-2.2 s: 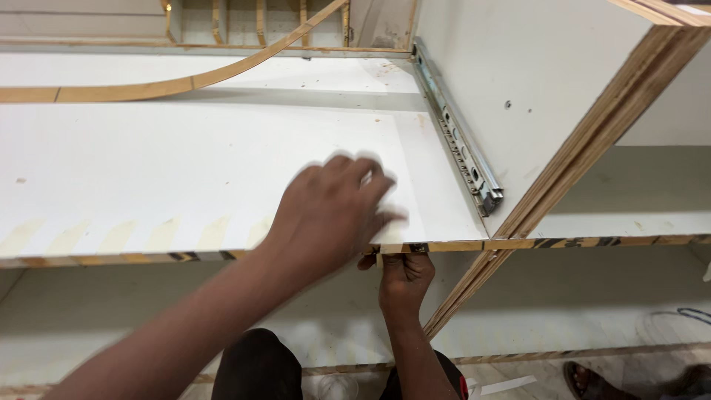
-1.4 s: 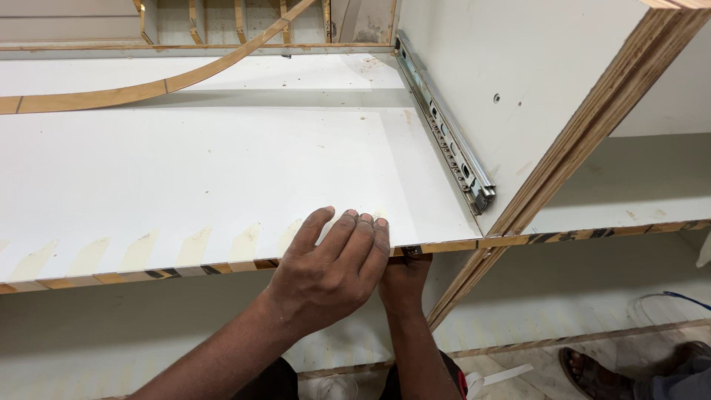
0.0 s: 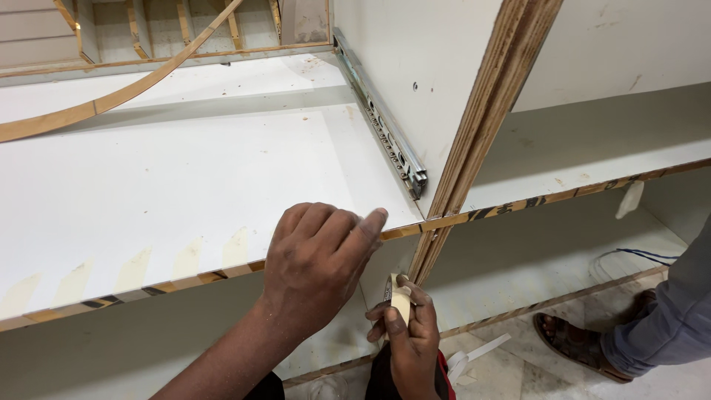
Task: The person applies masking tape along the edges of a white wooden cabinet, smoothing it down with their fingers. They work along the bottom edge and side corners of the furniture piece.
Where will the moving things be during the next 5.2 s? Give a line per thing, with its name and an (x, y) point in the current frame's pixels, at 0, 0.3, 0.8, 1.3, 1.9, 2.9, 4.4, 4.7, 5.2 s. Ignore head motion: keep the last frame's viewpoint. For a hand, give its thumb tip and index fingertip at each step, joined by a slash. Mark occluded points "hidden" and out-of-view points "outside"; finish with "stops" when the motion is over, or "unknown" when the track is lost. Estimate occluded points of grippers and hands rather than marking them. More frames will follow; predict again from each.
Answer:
masking tape roll: (398, 301) (393, 304) (408, 305) (414, 309) (402, 312) (422, 301) (444, 275) (447, 287) (447, 300)
left hand: (371, 242)/(378, 215) (373, 246)/(382, 230) (370, 248)/(357, 229) (392, 233)/(397, 218) (395, 231)/(396, 219) (417, 267)/(398, 235) (411, 197)/(388, 153) (398, 182)/(386, 140) (389, 233)/(389, 216)
right hand: (393, 308)/(399, 282) (386, 309)/(388, 286) (407, 313)/(407, 289) (406, 312)/(412, 286) (393, 309)/(399, 290) (423, 315)/(428, 284) (471, 242)/(446, 230) (466, 245)/(438, 234) (451, 260)/(435, 248)

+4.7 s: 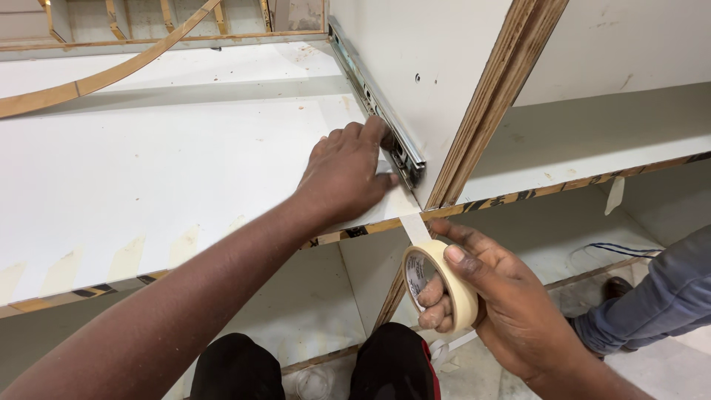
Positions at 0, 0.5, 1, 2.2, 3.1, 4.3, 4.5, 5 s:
masking tape roll: (440, 287) (439, 299) (429, 315) (412, 307) (392, 271) (396, 278) (395, 284) hidden
left hand: (390, 182)/(377, 140) (382, 234)/(382, 217) (380, 235)/(387, 214) (389, 233)/(392, 209) (396, 232)/(401, 206) (390, 235)/(401, 215) (388, 234)/(400, 216) (401, 228)/(403, 207)
right hand: (458, 245)/(430, 234) (444, 260)/(427, 247) (422, 248)/(416, 263) (422, 252)/(413, 267) (406, 252)/(395, 248) (407, 271)/(407, 264) (404, 284)/(406, 266) (394, 268)/(400, 251)

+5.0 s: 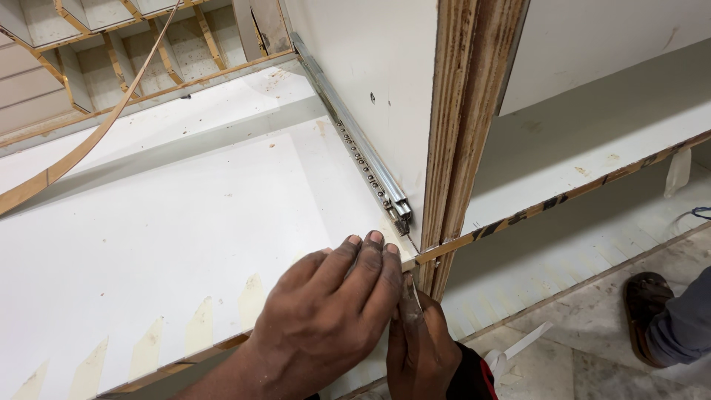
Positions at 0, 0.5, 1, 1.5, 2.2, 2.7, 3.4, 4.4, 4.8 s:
masking tape roll: hidden hidden hidden hidden hidden hidden (469, 363) (437, 325) outside
left hand: (388, 280)/(387, 250) (390, 282)/(388, 251) (390, 259)/(384, 221) (391, 250)/(382, 228) (393, 246)/(381, 248) (382, 246)/(380, 264) outside/(310, 392) (359, 382)/(383, 303) outside/(358, 353)
right hand: (401, 308)/(406, 286) (364, 287)/(387, 261) (339, 260)/(358, 230) (336, 278)/(365, 237) (319, 258)/(341, 224) (354, 308)/(373, 280) (424, 374)/(459, 330) (404, 377)/(377, 278) outside/(416, 390)

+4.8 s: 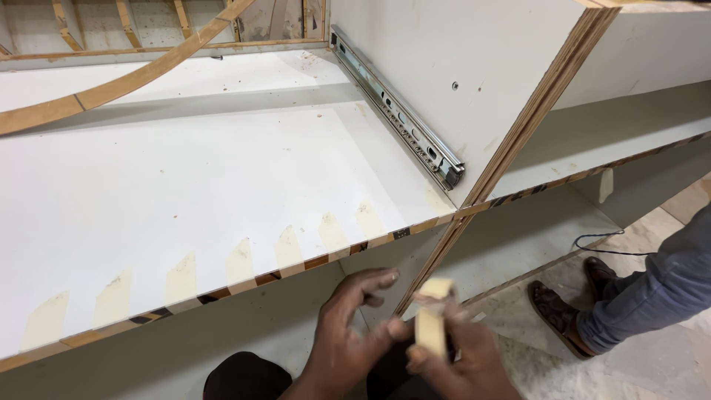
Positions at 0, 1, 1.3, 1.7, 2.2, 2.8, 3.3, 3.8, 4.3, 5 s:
masking tape roll: (432, 320) (429, 320) (400, 270) (397, 269) hidden hidden hidden hidden hidden (472, 297)
left hand: (397, 318)/(387, 272) (435, 298)/(432, 283) (416, 223)/(403, 219) (408, 224)/(403, 220) (410, 223)/(409, 219) (416, 215)/(404, 208) (400, 184)/(372, 169) (406, 233)/(404, 206) (405, 223)/(396, 229) (413, 233)/(412, 206)
right hand: (420, 347)/(425, 304) (433, 310)/(451, 271) (415, 254)/(404, 240) (411, 245)/(389, 244) (403, 238)/(386, 233) (386, 232)/(384, 221) (380, 223)/(378, 215) (364, 231)/(376, 208) (358, 231)/(369, 212) (440, 307)/(468, 303)

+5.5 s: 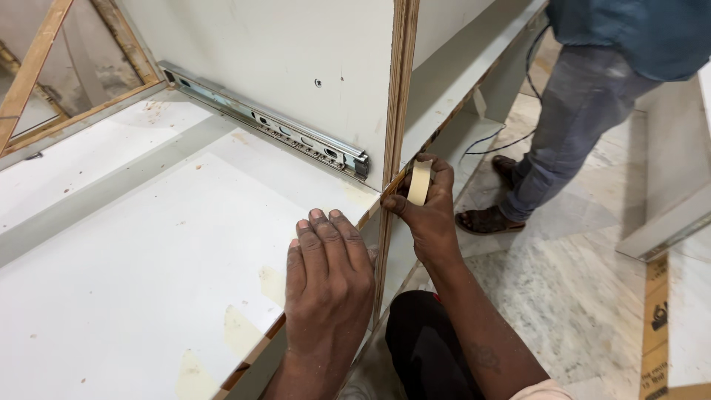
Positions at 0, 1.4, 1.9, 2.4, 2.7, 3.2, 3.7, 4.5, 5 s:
masking tape roll: (419, 182) (380, 203) (508, 168) (530, 119) (508, 125) (495, 130) (499, 122) (507, 135) (517, 132)
right hand: (379, 197)/(418, 157) (374, 202)/(381, 181) (493, 168)/(516, 154) (496, 143)/(524, 116) (473, 155)/(486, 135) (461, 162)/(476, 137) (468, 150)/(480, 130) (470, 157)/(490, 142) (481, 152)/(509, 133)

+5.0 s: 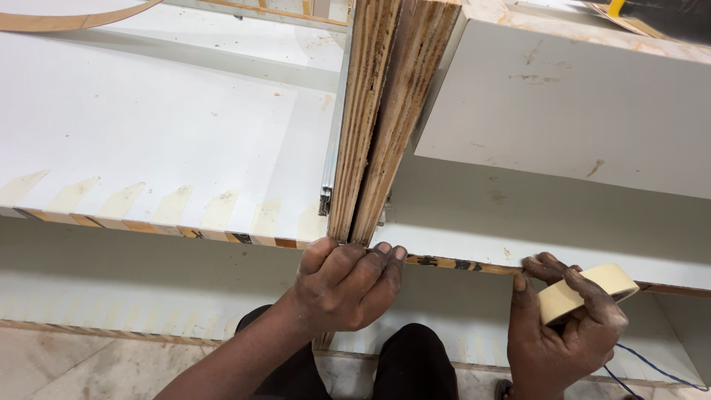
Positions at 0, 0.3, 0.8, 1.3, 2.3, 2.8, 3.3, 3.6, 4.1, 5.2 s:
masking tape roll: (587, 296) (524, 336) (422, 347) (423, 343) (430, 315) (431, 310) (431, 311) (424, 322) (430, 326) (474, 284)
left hand: (398, 255)/(393, 262) (398, 281)/(411, 264) (422, 351)/(417, 327) (421, 342)/(414, 328) (355, 253)/(351, 239) (349, 247)/(349, 242) (350, 246)/(350, 241) (368, 270)/(350, 240) (430, 331)/(417, 320) (521, 251)/(518, 256)
right hand: (524, 275)/(573, 286) (502, 344)/(512, 314) (412, 364)/(432, 311) (426, 359)/(440, 306) (428, 324)/(436, 301) (431, 314)/(435, 294) (433, 315)/(437, 291) (443, 328)/(446, 296) (438, 351)/(448, 311) (487, 263)/(479, 268)

